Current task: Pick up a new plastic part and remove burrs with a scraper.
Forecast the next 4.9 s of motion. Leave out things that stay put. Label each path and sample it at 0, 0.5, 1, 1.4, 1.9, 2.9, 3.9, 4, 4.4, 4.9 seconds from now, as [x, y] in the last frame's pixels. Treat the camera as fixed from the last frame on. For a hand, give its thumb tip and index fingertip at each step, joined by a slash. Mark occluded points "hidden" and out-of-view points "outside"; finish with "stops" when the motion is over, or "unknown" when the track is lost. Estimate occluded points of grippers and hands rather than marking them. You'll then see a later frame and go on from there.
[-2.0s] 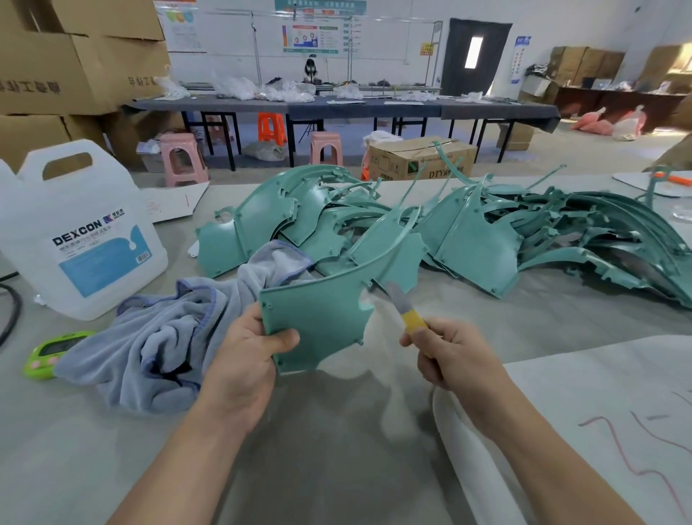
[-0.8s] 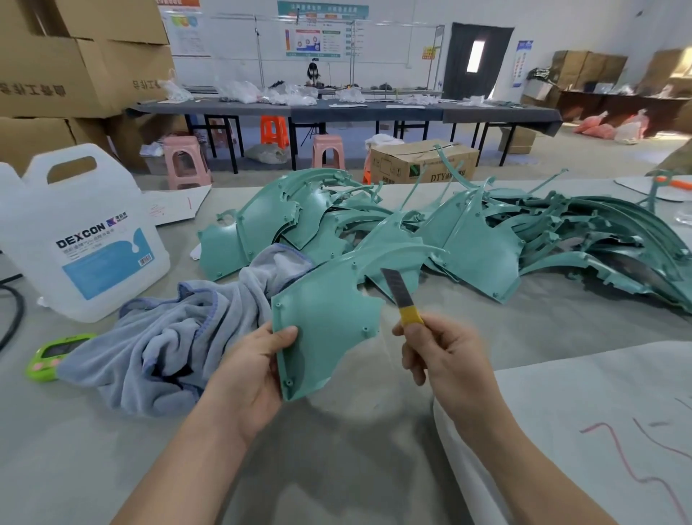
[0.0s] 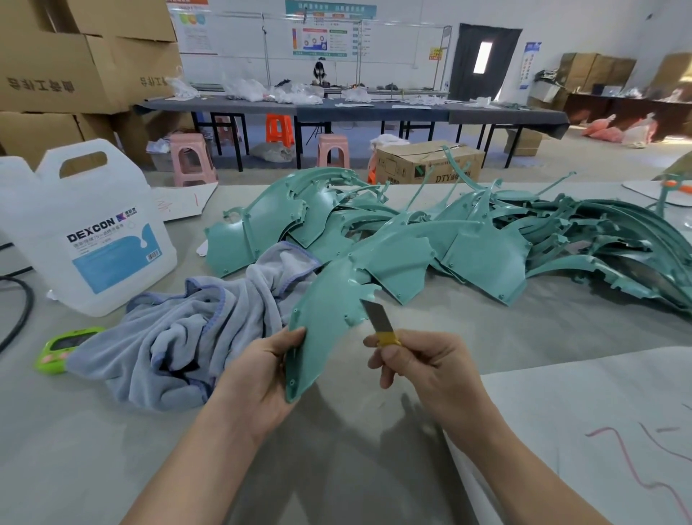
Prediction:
green plastic part: [327, 314] [324, 308] [352, 320] [336, 331] [328, 321] [325, 315] [319, 311] [315, 310] [314, 307] [310, 321]
yellow-handled scraper: [385, 333] [401, 323] [424, 311] [432, 304] [396, 338] [417, 319] [406, 316] [397, 319] [349, 376] [429, 363]
left hand: [310, 335]/[329, 322] [306, 323]/[321, 309] [349, 345]/[302, 272] [334, 344]/[327, 317] [330, 341]/[326, 326] [314, 317]/[309, 300] [296, 308]/[294, 293] [293, 306]/[292, 291] [285, 304]/[285, 289] [292, 305]/[288, 289]
right hand: [381, 347]/[367, 346] [394, 338]/[382, 334] [413, 331]/[394, 327] [421, 321]/[403, 324] [399, 351]/[395, 377] [414, 338]/[407, 355] [404, 332]/[396, 354] [397, 333]/[399, 359] [361, 382]/[369, 388] [429, 339]/[441, 372]

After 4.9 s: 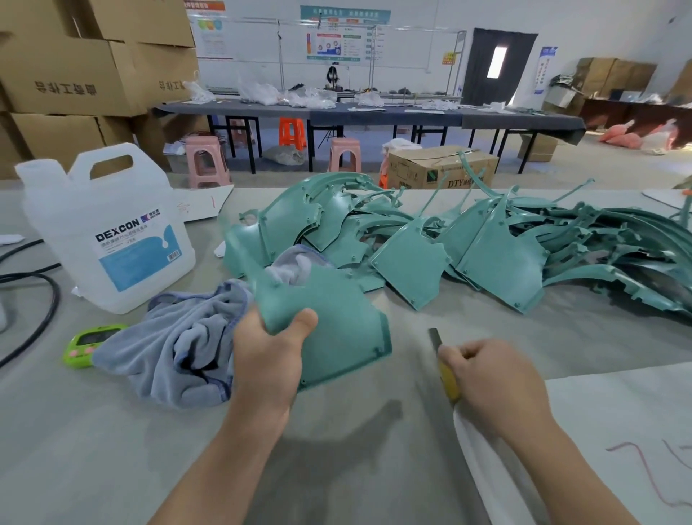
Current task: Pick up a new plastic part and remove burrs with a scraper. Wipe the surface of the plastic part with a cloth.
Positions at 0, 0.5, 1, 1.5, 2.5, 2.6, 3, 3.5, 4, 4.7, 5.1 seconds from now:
green plastic part: [328, 325] [265, 330] [188, 269] [172, 256] [289, 295] [298, 288] [297, 289] [301, 286] [315, 301] [289, 280] [250, 285]
blue-grey cloth: [189, 341] [189, 341] [289, 329] [331, 305] [356, 323] [359, 321] [388, 375] [375, 375] [365, 349] [350, 378] [344, 353]
left hand: [310, 308]/[308, 293] [260, 299]/[271, 294] [215, 307]/[205, 270] [193, 303]/[183, 265] [290, 360]/[306, 339] [283, 352]/[312, 324] [297, 316]/[325, 315] [312, 304]/[318, 296] [331, 330]/[333, 276] [298, 302]/[311, 318] [239, 294]/[241, 279]
right hand: [444, 346]/[456, 380] [295, 309]/[291, 311] [294, 283]/[288, 301] [339, 285]/[321, 266] [364, 256]/[366, 266] [386, 255]/[385, 270] [346, 312]/[348, 322] [354, 308]/[355, 311] [363, 287]/[359, 299] [316, 333]/[325, 334] [390, 312]/[399, 255]

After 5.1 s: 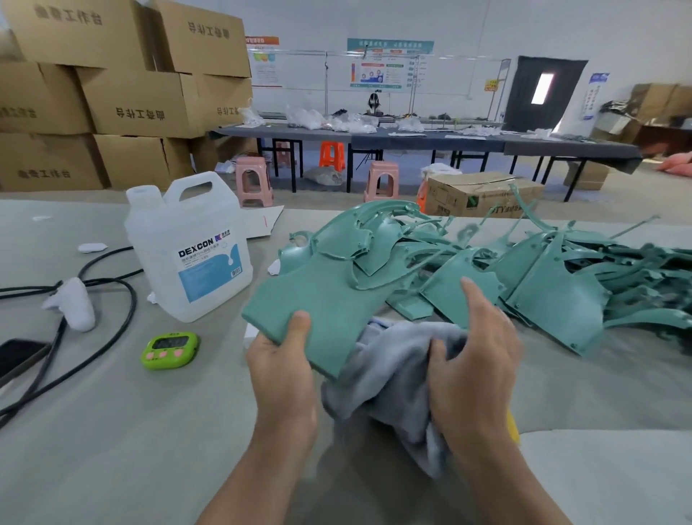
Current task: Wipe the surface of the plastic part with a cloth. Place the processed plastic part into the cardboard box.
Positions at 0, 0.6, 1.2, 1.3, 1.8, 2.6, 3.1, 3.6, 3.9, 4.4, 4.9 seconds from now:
green plastic part: [319, 308] [360, 335] outside outside hidden hidden hidden hidden hidden hidden hidden
blue-grey cloth: [395, 379] [406, 397] stops
green plastic part: [387, 271] [387, 271] [387, 271] [387, 271] [387, 271] [387, 271] [387, 271] [387, 271] [387, 271] [387, 271] [368, 280]
left hand: [302, 314]/[304, 300] [354, 330]/[350, 315] [574, 453]/[569, 439] outside unknown
right hand: [443, 343]/[456, 288] [397, 341]/[396, 344] [623, 482]/[641, 499] outside unknown

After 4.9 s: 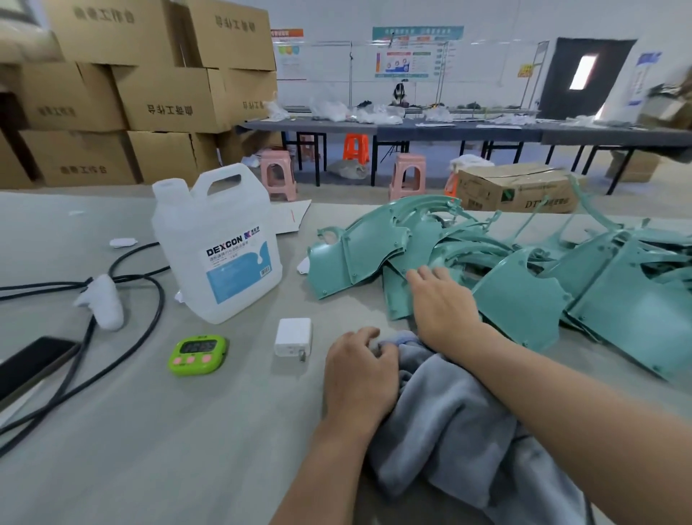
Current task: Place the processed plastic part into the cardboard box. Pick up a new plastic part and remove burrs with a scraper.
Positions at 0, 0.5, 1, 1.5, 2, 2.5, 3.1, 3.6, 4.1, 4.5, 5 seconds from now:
yellow-handled scraper: [588, 467] [588, 467] [588, 467] [588, 467] [588, 467] [601, 430] [617, 386] [507, 424] [556, 366] [564, 341] [587, 338]
blue-grey cloth: [460, 428] [460, 428] [460, 428] [487, 435] [497, 464] stops
green plastic part: [411, 284] [426, 283] [527, 235] [507, 212] [396, 328] [541, 418] [436, 341] [439, 353] [452, 348] [449, 347] [459, 353]
left hand: [384, 342]/[380, 329] [385, 344]/[362, 312] [383, 347]/[358, 316] [403, 360]/[415, 351] [392, 336]/[391, 309] [511, 470]/[558, 429] [391, 379]/[426, 342] [415, 388]/[434, 356] [424, 373]/[431, 352] [430, 370]/[430, 352] [424, 381]/[434, 361]
right hand: [424, 304]/[415, 286] [458, 303]/[427, 287] [550, 261]/[537, 228] [536, 238]/[515, 205] [440, 402]/[419, 333] [562, 439]/[598, 467] [596, 399]/[607, 428] [510, 437]/[510, 449] [547, 372]/[554, 403] [560, 348]/[572, 379] [582, 348]/[582, 375]

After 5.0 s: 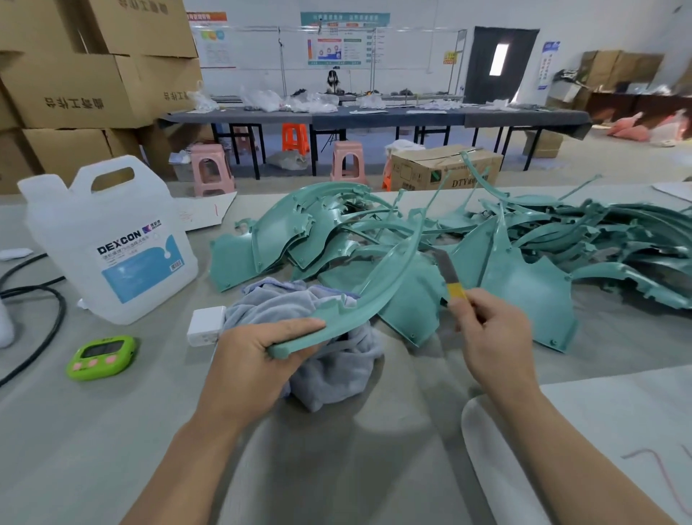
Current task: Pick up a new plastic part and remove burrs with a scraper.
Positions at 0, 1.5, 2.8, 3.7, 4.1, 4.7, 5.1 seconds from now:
yellow-handled scraper: [455, 288] [411, 318] [422, 304] [459, 314] [437, 301] [437, 299] [411, 313]
green plastic part: [344, 314] [331, 306] [273, 309] [355, 342] [301, 338] [339, 351] [331, 348]
left hand: [316, 343]/[322, 324] [294, 329]/[301, 312] [256, 297]/[262, 278] [338, 328]/[339, 328] [282, 316]/[291, 322] [327, 332]/[346, 346] [323, 331]/[335, 354]
right hand: [455, 298]/[457, 320] [413, 328]/[421, 354] [419, 320]/[411, 337] [453, 327]/[439, 334] [436, 312]/[426, 331] [435, 308]/[430, 329] [411, 320]/[416, 335]

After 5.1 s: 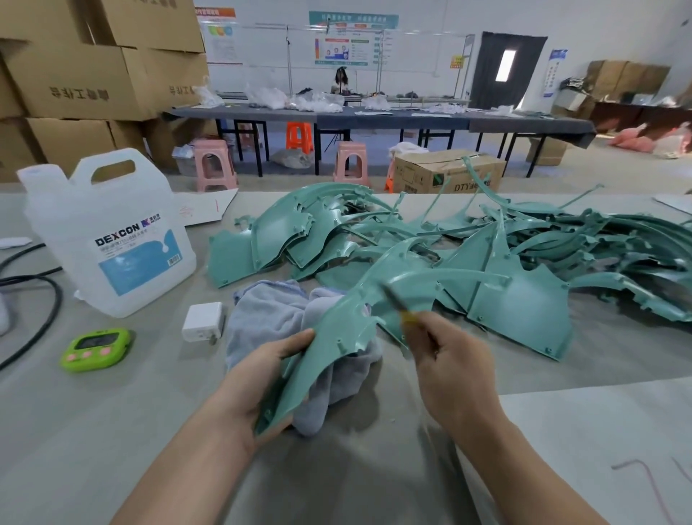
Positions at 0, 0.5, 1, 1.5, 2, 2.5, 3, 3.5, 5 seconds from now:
yellow-handled scraper: [407, 316] [420, 309] [454, 304] [412, 330] [411, 337] [408, 336] [401, 350] [413, 342] [386, 343]
green plastic part: [324, 349] [324, 341] [333, 351] [333, 342] [346, 345] [329, 336] [337, 347] [330, 338] [325, 333]
left hand: [318, 331]/[329, 354] [314, 331]/[325, 358] [314, 332]/[326, 342] [312, 311]/[304, 301] [340, 325]/[335, 304] [315, 319]/[313, 298] [329, 332]/[328, 308] [319, 325]/[317, 300] [300, 315]/[317, 329]
right hand: [406, 323]/[411, 338] [423, 313]/[428, 337] [454, 313]/[455, 340] [411, 344]/[404, 363] [407, 341]/[403, 355] [405, 349]/[408, 365] [404, 368]/[408, 381] [414, 362]/[420, 374] [378, 355]/[364, 339]

